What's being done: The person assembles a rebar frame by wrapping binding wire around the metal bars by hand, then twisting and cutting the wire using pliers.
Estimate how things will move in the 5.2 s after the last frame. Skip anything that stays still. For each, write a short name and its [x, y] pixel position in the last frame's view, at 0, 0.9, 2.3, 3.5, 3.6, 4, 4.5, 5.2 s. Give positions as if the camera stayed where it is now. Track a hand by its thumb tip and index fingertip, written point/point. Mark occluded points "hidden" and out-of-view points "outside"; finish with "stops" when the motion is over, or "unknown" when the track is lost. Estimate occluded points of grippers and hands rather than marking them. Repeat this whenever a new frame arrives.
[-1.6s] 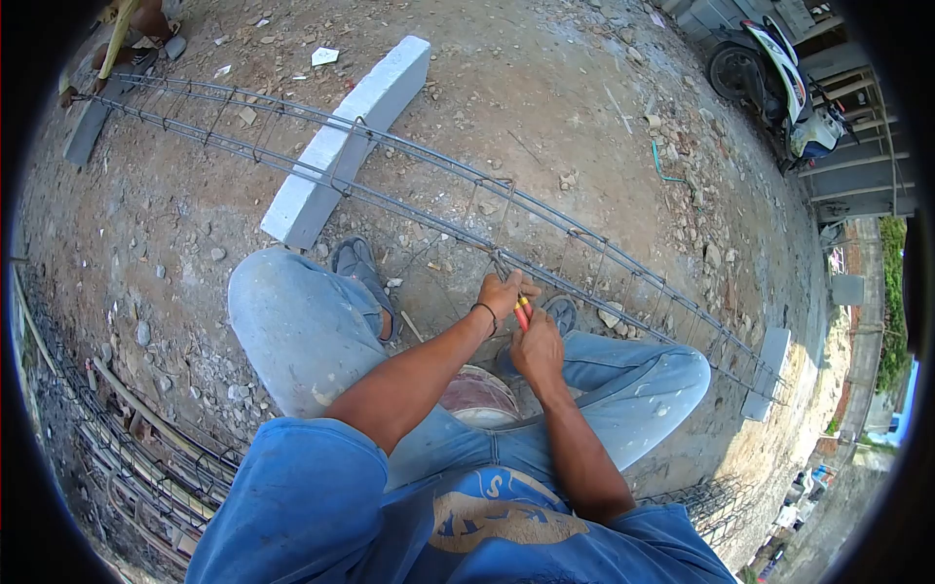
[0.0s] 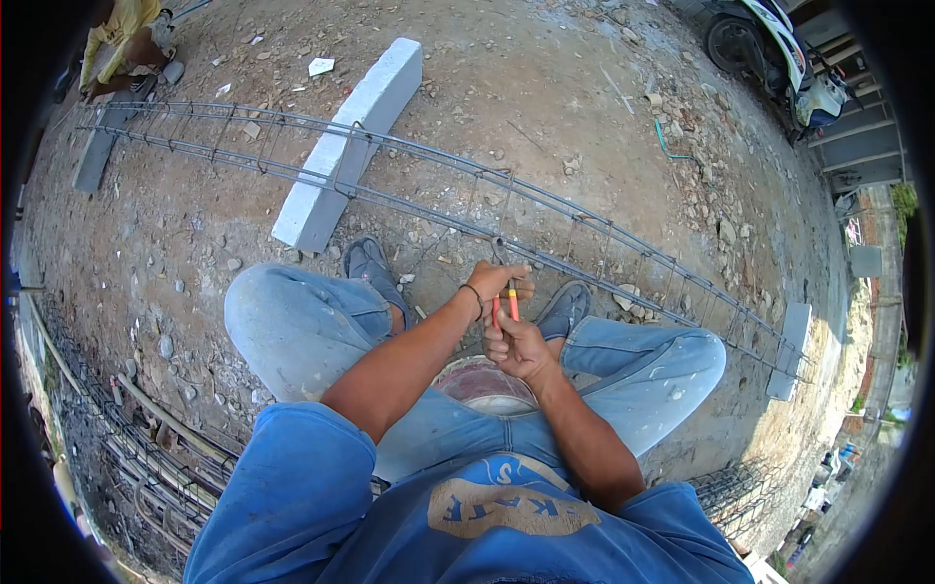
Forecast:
pliers with orange-red and yellow handles: [504, 286] [489, 304] [483, 311] [485, 308] [475, 312] [510, 315] [505, 311] [494, 300]
left hand: [523, 267]/[523, 280] [504, 270]/[495, 285] [511, 274]/[499, 290] [526, 289]/[489, 295] [500, 300]/[462, 300] [420, 280]/[428, 265] [445, 267]/[445, 260] [417, 291]/[424, 291]
right hand: [491, 319]/[488, 326] [484, 327]/[495, 316] [483, 318]/[476, 326] [495, 299]/[483, 328] [478, 307]/[464, 329] [501, 328]/[495, 333] [500, 324]/[495, 324] [468, 307]/[473, 305]

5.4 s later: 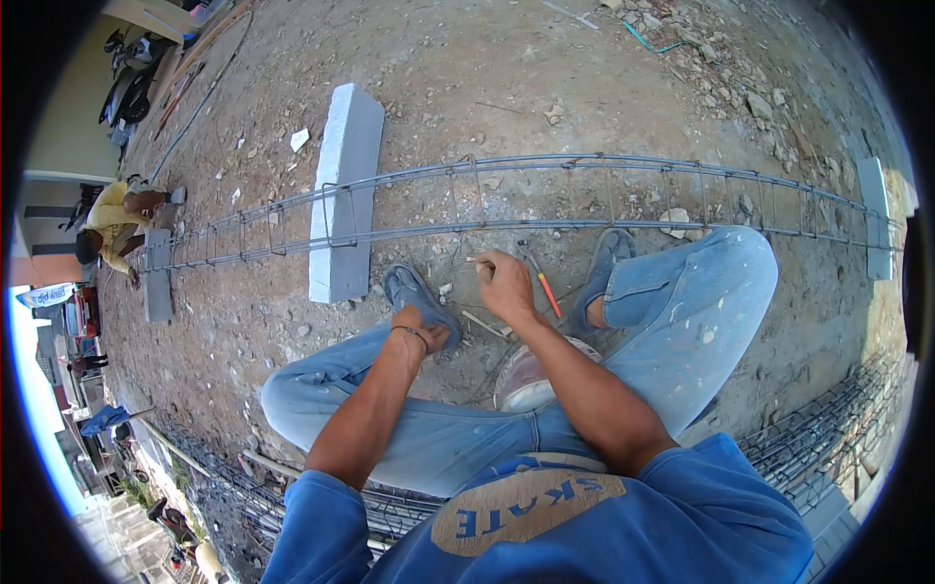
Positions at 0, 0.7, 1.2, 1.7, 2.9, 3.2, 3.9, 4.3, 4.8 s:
short piece of thin binding wire: [497, 107] [497, 107] [495, 107] [458, 99] [470, 166] [464, 164] [474, 163] [482, 162] [468, 152]
left hand: [413, 309]/[432, 321] [427, 189]/[436, 190] [450, 194]/[458, 196] [432, 183]/[435, 184] [449, 160]/[455, 164] [447, 162]/[452, 164] [454, 163]/[457, 166] [468, 166]/[469, 170] [453, 159]/[457, 158]
right hand: [484, 272]/[483, 266] [508, 110]/[511, 101] [506, 113]/[509, 104] [462, 106]/[462, 109] [464, 174]/[469, 176] [461, 168]/[458, 158] [457, 162]/[454, 161] stops

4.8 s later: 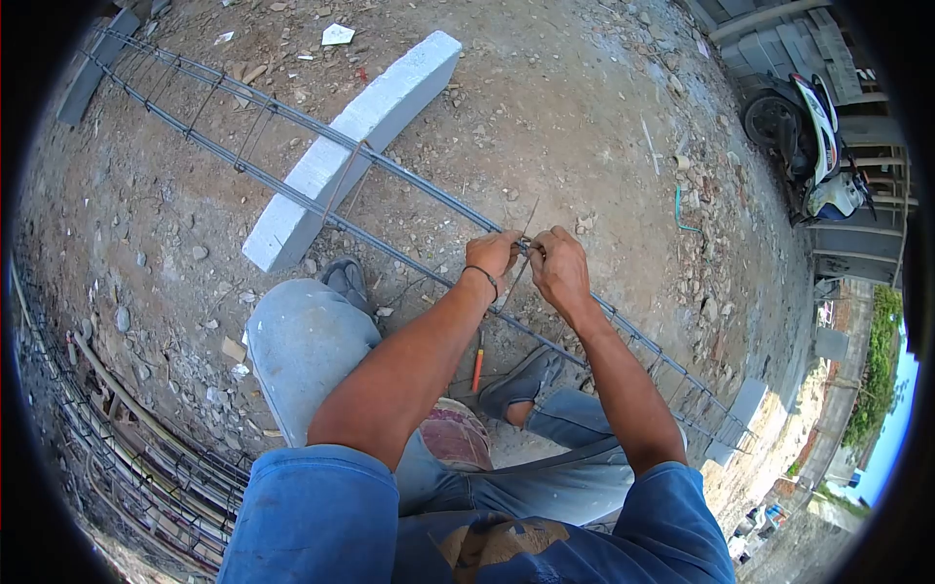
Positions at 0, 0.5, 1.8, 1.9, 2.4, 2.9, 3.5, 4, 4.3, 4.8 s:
short piece of thin binding wire: [526, 231] [527, 230] [542, 237] stops
left hand: [516, 233]/[520, 236] [519, 239]/[523, 239] [525, 255]/[522, 248] [527, 263]/[517, 252] [527, 256]/[537, 244] [530, 244]/[536, 242] stops
right hand: [538, 253]/[538, 249] [539, 238]/[540, 222] [541, 228]/[539, 238] [543, 228]/[540, 237] [546, 228]/[542, 236] [545, 225]/[544, 236] [548, 238]/[550, 244] [550, 242]/[554, 248] [539, 247]/[540, 249] [550, 248]/[550, 249]

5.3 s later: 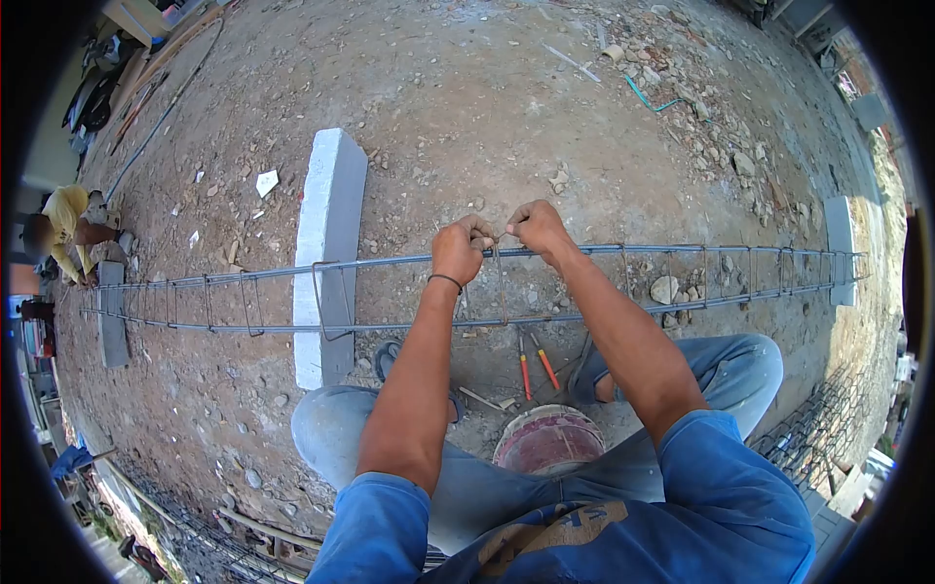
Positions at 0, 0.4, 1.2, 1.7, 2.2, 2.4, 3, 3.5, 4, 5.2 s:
short piece of thin binding wire: [500, 237] [501, 237] [496, 240] [501, 237] [501, 242] [496, 252] [496, 257] [497, 254] [496, 252] [496, 246]
right hand: [508, 229]/[512, 228] [511, 231]/[514, 231] [507, 237]/[507, 235] [513, 229]/[513, 228] [518, 238]/[519, 237] [517, 256]/[516, 252] [497, 257]/[493, 259] [508, 254]/[511, 244] [511, 263]/[501, 245] [509, 247]/[501, 241]

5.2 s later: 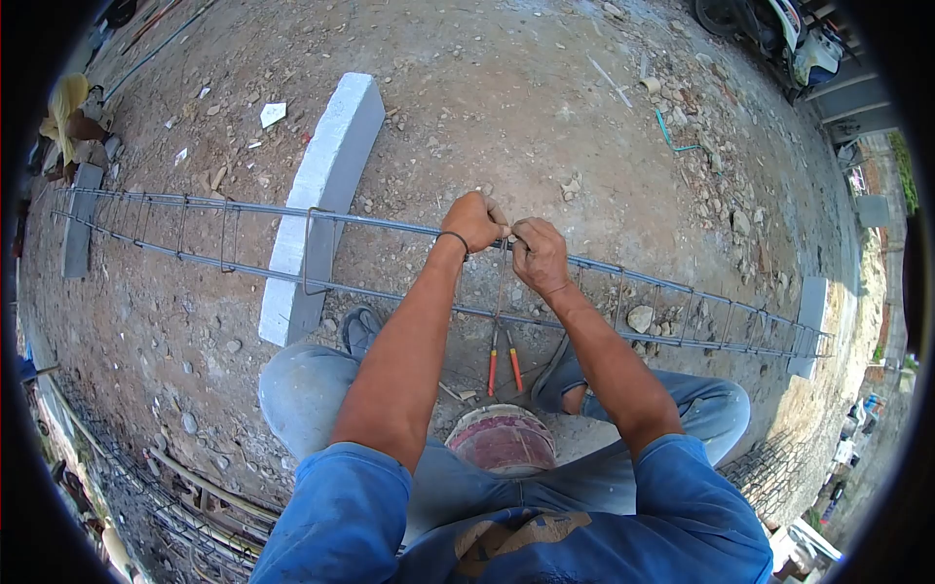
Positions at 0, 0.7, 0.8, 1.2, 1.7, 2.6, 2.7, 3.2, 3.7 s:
pliers with orange-red and yellow handles: [503, 352] [503, 352] [503, 352] [503, 352] [500, 350] [512, 352] [519, 363] [535, 332] [576, 208]
short piece of thin binding wire: [508, 237] [504, 239] [504, 240] [504, 235] [504, 238] [494, 251] [494, 251] [495, 251] [500, 246]
left hand: [502, 233]/[497, 228] [501, 237]/[503, 231] [502, 235]/[503, 230] [500, 230]/[505, 223] [497, 229]/[501, 224] [485, 254]/[466, 245] [481, 259]/[469, 256] [492, 261]/[492, 260] [496, 251]/[492, 246]
right hand: [522, 240]/[516, 232] [512, 375]/[514, 370] [521, 382]/[530, 376] [509, 379]/[525, 368] [515, 370]/[524, 362] [503, 364]/[509, 369] [513, 374]/[517, 379] [510, 361]/[508, 343] [604, 208]/[581, 189]

